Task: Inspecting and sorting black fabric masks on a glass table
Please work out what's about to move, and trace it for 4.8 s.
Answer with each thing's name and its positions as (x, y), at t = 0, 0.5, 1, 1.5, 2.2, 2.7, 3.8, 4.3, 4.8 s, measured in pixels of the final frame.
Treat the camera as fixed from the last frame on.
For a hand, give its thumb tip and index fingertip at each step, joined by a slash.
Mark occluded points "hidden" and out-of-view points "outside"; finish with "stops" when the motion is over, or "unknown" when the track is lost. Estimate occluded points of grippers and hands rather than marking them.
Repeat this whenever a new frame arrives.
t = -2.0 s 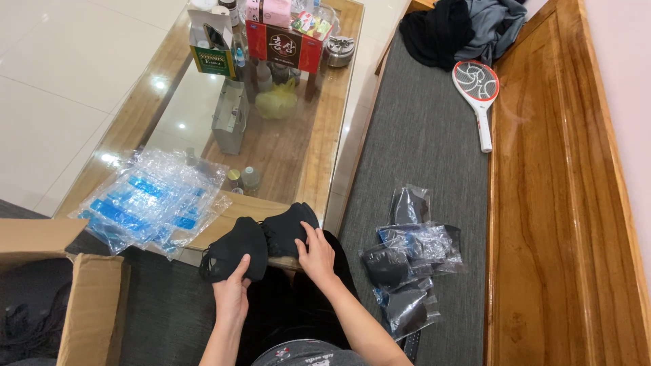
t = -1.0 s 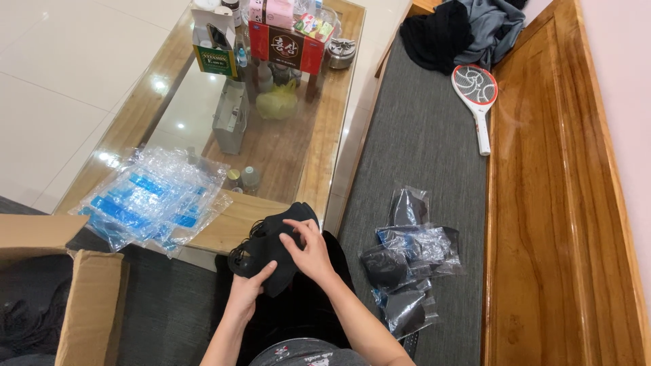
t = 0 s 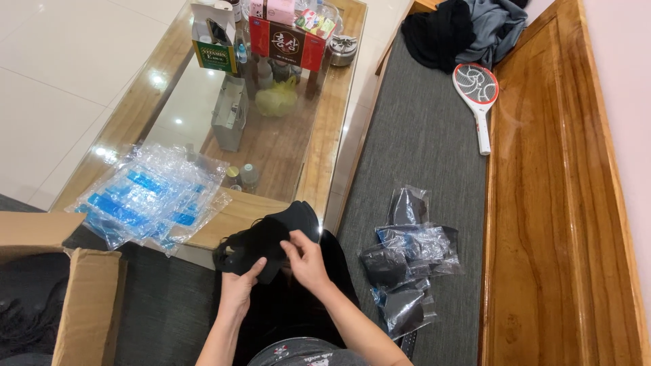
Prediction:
handful of black fabric masks: (244, 257) (218, 251) (232, 249) (238, 248) (244, 250) (259, 259) (246, 255) (208, 250) (222, 250)
black fabric mask: (259, 242) (284, 227) (293, 221) (293, 221) (293, 221) (293, 221) (293, 221) hidden hidden
black fabric mask: hidden hidden hidden hidden hidden hidden (257, 236) (282, 225) (292, 220)
left hand: (265, 259)/(249, 243) (231, 256)/(212, 247) (246, 255)/(226, 242) (250, 254)/(233, 240) (253, 254)/(239, 240) (272, 262)/(260, 241) (266, 260)/(253, 243) (223, 255)/(201, 246) (237, 255)/(220, 244)
right hand: (284, 242)/(290, 249) (304, 233)/(309, 224) (296, 239)/(299, 221) (296, 240)/(299, 223) (296, 239)/(299, 222) (284, 235)/(283, 220) (283, 243)/(294, 251) (298, 235)/(303, 234) (300, 235)/(309, 217)

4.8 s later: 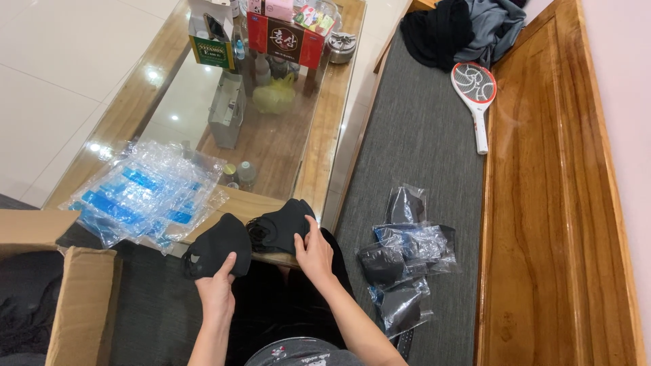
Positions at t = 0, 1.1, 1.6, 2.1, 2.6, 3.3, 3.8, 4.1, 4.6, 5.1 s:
handful of black fabric masks: (219, 250) (229, 249) (256, 256) (256, 260) (245, 255) (208, 249) (221, 247) (227, 247) (234, 245) (236, 246)
black fabric mask: hidden hidden hidden hidden (254, 244) (281, 226) (289, 224) stops
left hand: (233, 255)/(216, 244) (239, 253)/(221, 242) (266, 262)/(256, 244) (269, 264)/(259, 246) (266, 259)/(256, 243) (225, 254)/(215, 251) (236, 254)/(224, 247) (241, 254)/(230, 246) (249, 252)/(236, 240) (248, 252)/(236, 240)
right hand: (297, 235)/(307, 217) (293, 240)/(296, 224) (289, 230)/(286, 221) (279, 242)/(282, 239) (272, 255)/(278, 258) (298, 235)/(303, 230) (291, 238)/(295, 222) stops

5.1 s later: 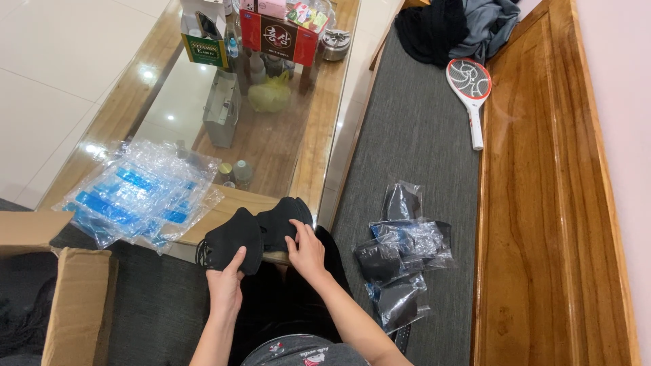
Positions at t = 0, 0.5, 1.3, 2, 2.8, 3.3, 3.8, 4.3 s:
handful of black fabric masks: (232, 244) (234, 244) (240, 245) (242, 255) (203, 247) (222, 243) (227, 244) (229, 244)
black fabric mask: hidden hidden hidden (249, 239) (274, 225) (281, 220) stops
left hand: (244, 250)/(232, 238) (246, 249)/(238, 240) (251, 251)/(242, 238) (259, 254)/(248, 240) (217, 251)/(198, 242) (235, 250)/(222, 239) (240, 251)/(226, 239) (242, 251)/(228, 239)
right hand: (288, 238)/(290, 222) (288, 237)/(290, 221) (287, 226)/(286, 218) (267, 248)/(273, 245) (294, 233)/(297, 228) (296, 234)/(302, 219) (290, 238)/(293, 225) (290, 238)/(293, 226)

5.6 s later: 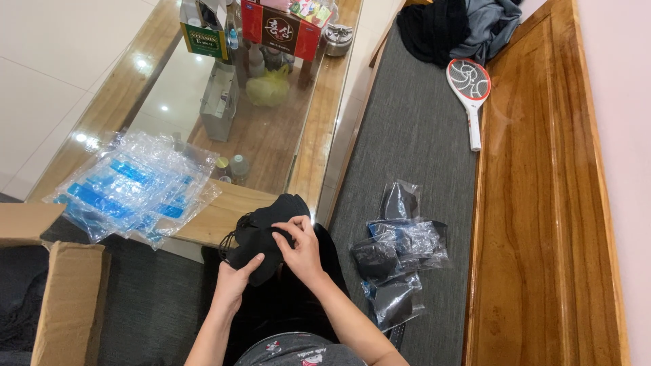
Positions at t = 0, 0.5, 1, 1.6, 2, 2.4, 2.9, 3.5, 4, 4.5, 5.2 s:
handful of black fabric masks: (251, 252) (241, 249) (235, 248) (218, 239) (221, 240) (224, 240) (232, 240) (252, 251) (246, 247) (217, 241) (220, 239)
black fabric mask: hidden (247, 241) (260, 232) (282, 219) (286, 214) (286, 214) (286, 214) (286, 214) (286, 214) hidden hidden
black fabric mask: hidden hidden hidden hidden hidden hidden hidden hidden (257, 234) (275, 224) (278, 218)
left hand: (263, 257)/(255, 240) (253, 248)/(247, 239) (253, 253)/(247, 242) (229, 246)/(218, 267) (232, 247)/(208, 273) (235, 247)/(220, 267) (240, 248)/(213, 271) (261, 255)/(229, 268) (259, 253)/(255, 242) (223, 248)/(213, 244) (227, 247)/(214, 237)
right hand: (275, 234)/(272, 226) (264, 250)/(269, 251) (281, 231)/(285, 239) (294, 227)/(299, 221) (292, 230)/(300, 211) (291, 230)/(294, 213) (291, 228)/(293, 213) (274, 231)/(273, 227) (269, 240)/(273, 237) (288, 222)/(291, 223) (293, 225)/(298, 213)

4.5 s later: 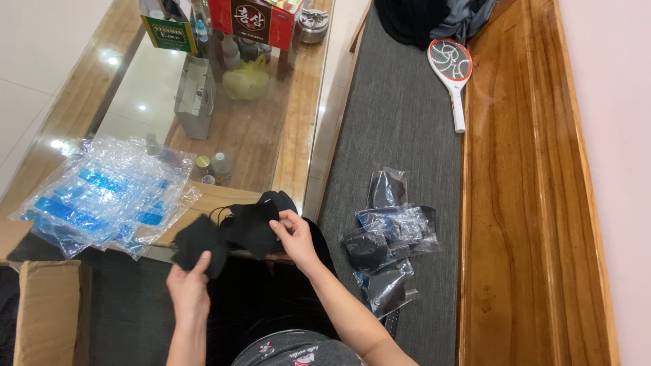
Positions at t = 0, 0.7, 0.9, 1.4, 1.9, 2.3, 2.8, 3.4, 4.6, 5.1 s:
handful of black fabric masks: (200, 245) (202, 243) (205, 242) (216, 235) (219, 239) (222, 244) (220, 243) (233, 239) hidden hidden
stack of black fabric masks: (279, 203) (279, 203) (279, 203) (279, 203) (279, 203) (279, 203) (279, 203) (279, 203) (250, 235) (254, 234)
left hand: (207, 252)/(196, 248) (210, 251)/(196, 241) (212, 250)/(200, 240) (222, 244)/(211, 234) (226, 248)/(215, 239) (229, 252)/(213, 238) (227, 252)/(209, 239) (234, 251)/(216, 237) (257, 249)/(254, 233) (258, 250)/(254, 234)
right hand: (272, 220)/(276, 222) (278, 223)/(282, 209) (271, 226)/(277, 208) (271, 229)/(275, 212) (270, 228)/(275, 211) (271, 228)/(275, 211) (271, 225)/(271, 214) (254, 238)/(257, 236) (267, 233)/(291, 205) (265, 236)/(293, 206)

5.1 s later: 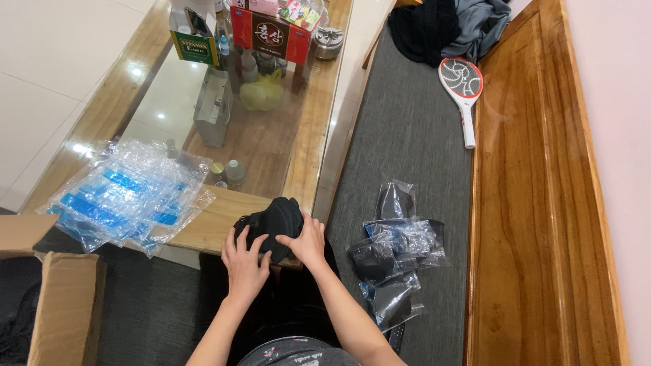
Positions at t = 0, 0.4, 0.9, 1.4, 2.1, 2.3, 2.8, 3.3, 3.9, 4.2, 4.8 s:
left hand: (269, 254)/(266, 238) (269, 254)/(264, 236) (260, 243)/(242, 208) (264, 248)/(265, 213) (254, 251)/(270, 226) (259, 250)/(273, 226) (256, 255)/(271, 227) (256, 256)/(274, 226) (267, 252)/(270, 228) (264, 251)/(256, 215) (260, 250)/(265, 227)
right hand: (276, 240)/(304, 213) (276, 238)/(299, 216) (268, 239)/(280, 223) (268, 244)/(278, 230) (279, 246)/(279, 228) (280, 246)/(280, 223) (281, 247)/(282, 227) (280, 248)/(283, 225) (278, 248)/(279, 230) stops

